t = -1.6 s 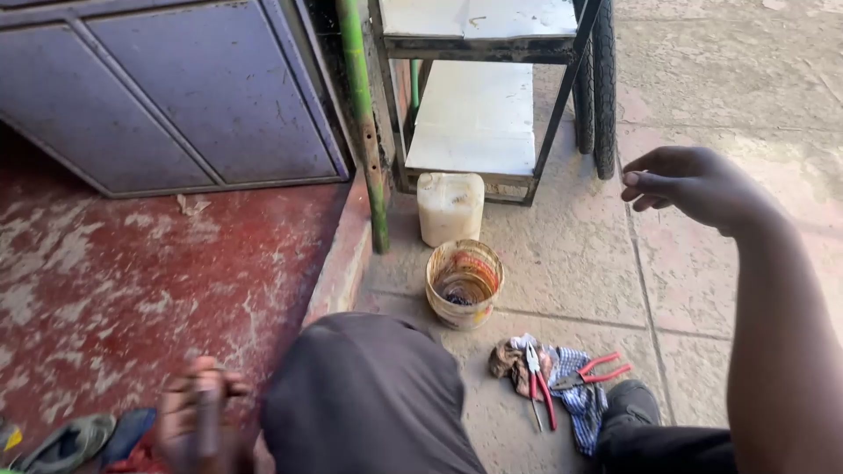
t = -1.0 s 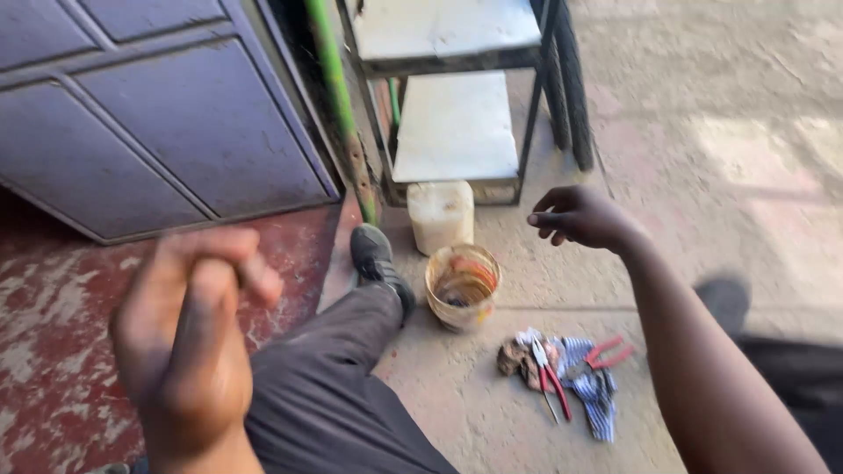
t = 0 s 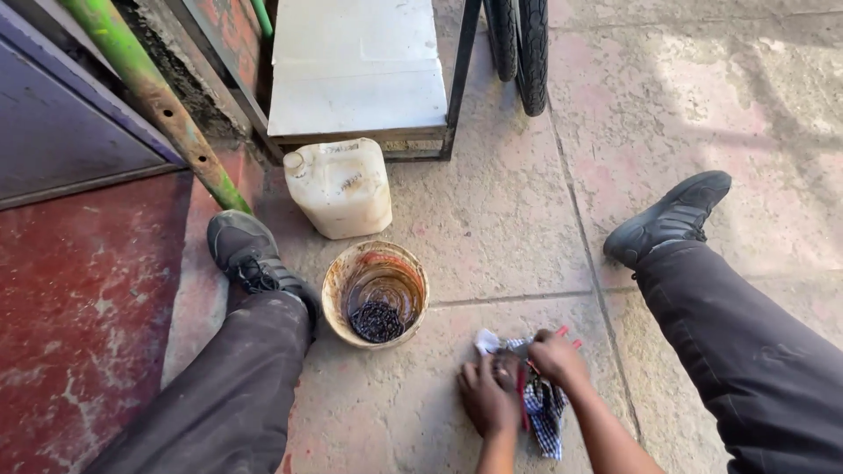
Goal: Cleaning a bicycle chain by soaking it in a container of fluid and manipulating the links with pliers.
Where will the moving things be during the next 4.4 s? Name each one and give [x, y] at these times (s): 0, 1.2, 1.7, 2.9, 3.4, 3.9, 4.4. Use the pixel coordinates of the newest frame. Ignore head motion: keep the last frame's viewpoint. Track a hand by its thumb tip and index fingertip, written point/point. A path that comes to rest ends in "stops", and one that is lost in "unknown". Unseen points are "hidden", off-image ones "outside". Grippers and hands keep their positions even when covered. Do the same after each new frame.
stained plastic tub: [375, 295] [469, 362] [477, 351] [513, 377] [495, 389] [478, 392] [494, 380]
bicycle chain: [375, 320] hidden [466, 351] [513, 373] [510, 371] stops
red-handled combination pliers with silver jaws: [523, 392] [622, 360] [593, 393] [578, 457] stops
red-handled pliers with dark jaws: [564, 342] [629, 426] stops
blue checkered cloth: [543, 399] [624, 455] stops
white rag: [489, 342] outside stops
brown stained rag: [504, 370] hidden outside stops
left hand: [501, 374]/[495, 360] [501, 396]/[498, 395] [495, 405]/[504, 393] [371, 384]/[371, 346] [495, 391]/[500, 357] [511, 384]/[481, 355] [483, 359]/[489, 357]
right hand: [536, 352]/[536, 349] [606, 368]/[632, 371] [571, 387]/[598, 391] [559, 354]/[525, 335] [518, 364]/[489, 344] [521, 373]/[512, 359] [528, 352]/[518, 336]

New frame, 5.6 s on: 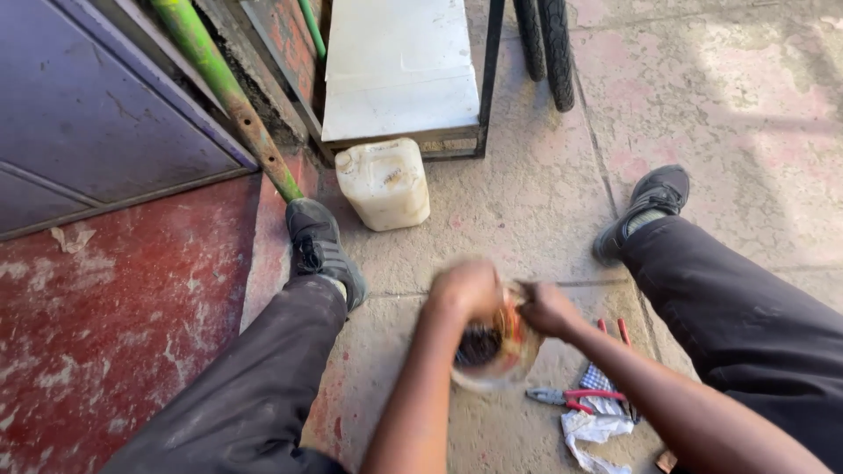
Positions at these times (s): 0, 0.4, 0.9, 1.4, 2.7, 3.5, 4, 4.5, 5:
stained plastic tub: [498, 342] [492, 309] [504, 300] [509, 315] [489, 312] [488, 339] [505, 323] [484, 315] [484, 315]
bicycle chain: [477, 345] [475, 323] [478, 306] [489, 308] [462, 323] [493, 350] [492, 335] [473, 290] [493, 269]
left hand: [479, 303]/[479, 311] [425, 271]/[444, 234] [420, 315]/[409, 305] [416, 326]/[404, 318] [395, 336]/[398, 336] [488, 338]/[477, 302] [483, 297]/[486, 278] [473, 257]/[469, 247] [473, 242]/[472, 238]
right hand: [524, 308]/[518, 283] [533, 299]/[530, 287] [547, 286]/[546, 261] [561, 301]/[542, 285] [536, 289]/[527, 269] [538, 311]/[513, 282] [526, 318]/[526, 314] [507, 294]/[492, 260] [517, 273]/[511, 269]

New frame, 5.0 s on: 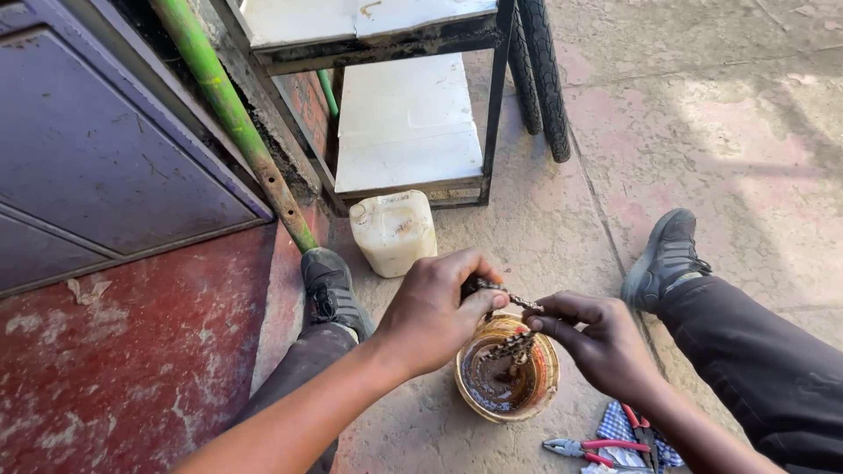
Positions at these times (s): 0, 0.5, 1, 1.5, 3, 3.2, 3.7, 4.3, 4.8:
bicycle chain: [514, 323] [532, 310] [501, 343] [502, 343] [515, 365] [504, 370] [514, 328] [499, 353] [504, 357]
red-handled combination pliers with silver jaws: [589, 450] [589, 450] [589, 450] [589, 450] [589, 450] [589, 450] [564, 457] [627, 388] [550, 420]
left hand: [497, 298]/[495, 295] [476, 301]/[482, 305] [479, 332]/[486, 336] [491, 336]/[501, 339] [510, 353]/[511, 363] [510, 341]/[511, 350] [512, 331]/[518, 341] [494, 332]/[505, 330] [497, 381]/[505, 375]
right hand: [534, 325]/[528, 322] [567, 294]/[557, 287] [545, 337]/[537, 336] [520, 337]/[513, 337] [529, 354]/[540, 357] [540, 337]/[526, 313] [573, 441]/[576, 436] [617, 425]/[594, 387] [573, 470]/[549, 469]

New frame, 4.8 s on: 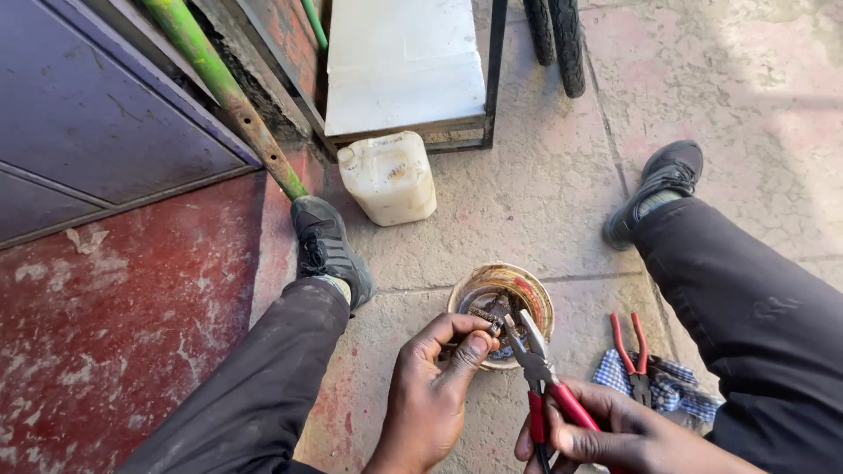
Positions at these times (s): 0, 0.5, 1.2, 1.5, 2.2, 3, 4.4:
left hand: [482, 345]/[492, 339] [486, 376]/[493, 370] [482, 374]/[490, 382] [487, 372]/[494, 378] [485, 369]/[492, 382] [493, 367]/[505, 373] [497, 366]/[514, 369]
right hand: [559, 438]/[535, 433] [564, 432]/[565, 457] [557, 430]/[575, 426] [555, 422]/[574, 423] [563, 416]/[571, 410] [559, 410]/[572, 418] [577, 415]/[553, 411]

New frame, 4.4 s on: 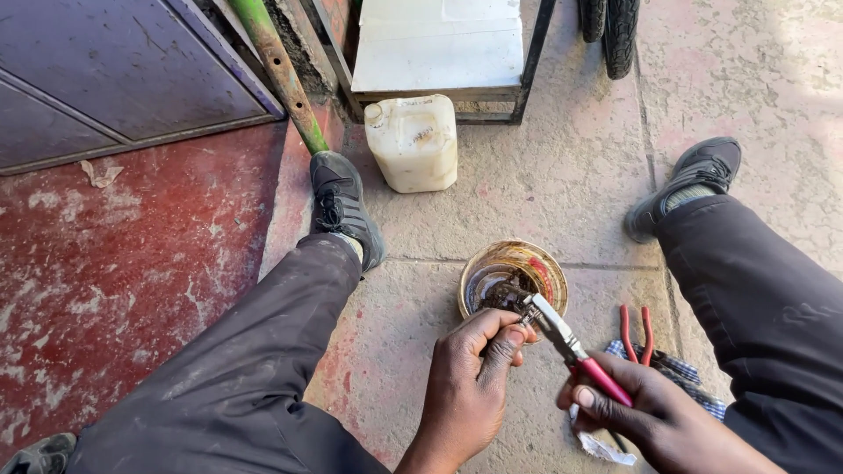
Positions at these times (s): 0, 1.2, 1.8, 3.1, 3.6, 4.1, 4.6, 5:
red-handled combination pliers with silver jaws: [574, 353] [569, 401] [574, 404] [550, 385] [556, 373] [564, 369] stops
left hand: [517, 336]/[533, 340] [510, 369]/[514, 387] [520, 378]/[527, 410] [486, 356]/[492, 383] [502, 341]/[501, 361] [495, 338]/[491, 372] [500, 336]/[502, 356] [498, 342]/[509, 360]
right hand: [587, 393]/[563, 388] [595, 438]/[588, 465] [604, 438]/[607, 468] [564, 436]/[561, 439] [567, 418]/[553, 419] [569, 416]/[551, 410] stops

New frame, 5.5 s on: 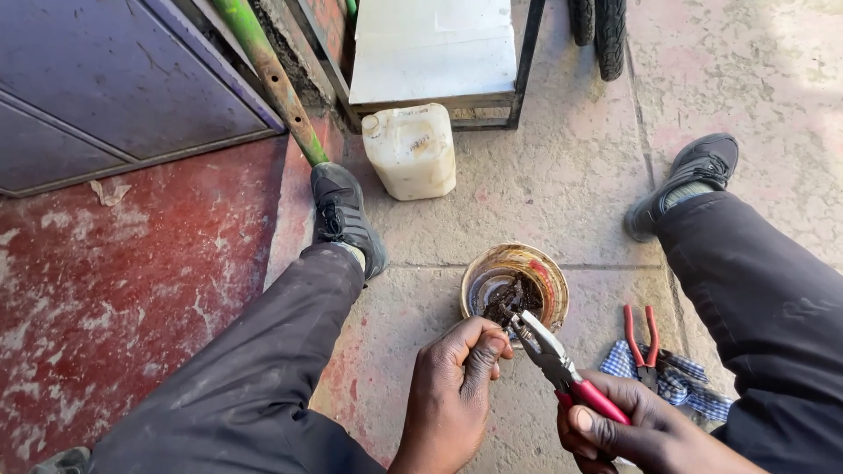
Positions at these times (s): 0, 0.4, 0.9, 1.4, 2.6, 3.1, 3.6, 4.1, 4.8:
red-handled combination pliers with silver jaws: [562, 373] [569, 360] [571, 363] [565, 359] [573, 363] [579, 366] [575, 372] [566, 374] [576, 366]
left hand: [496, 342]/[508, 356] [493, 344]/[507, 360] [491, 345]/[503, 362] [488, 343]/[501, 352] [477, 332]/[487, 363] [504, 354]/[508, 340] [497, 357]/[503, 349] [498, 353]/[503, 355] [492, 346]/[501, 356]
right hand: [576, 416]/[578, 431] [584, 394]/[585, 413] [582, 407]/[580, 415] [572, 401]/[577, 413] [575, 405]/[565, 408] [606, 412]/[579, 407] [592, 417]/[589, 430] [578, 417]/[573, 422] [580, 410]/[557, 385]

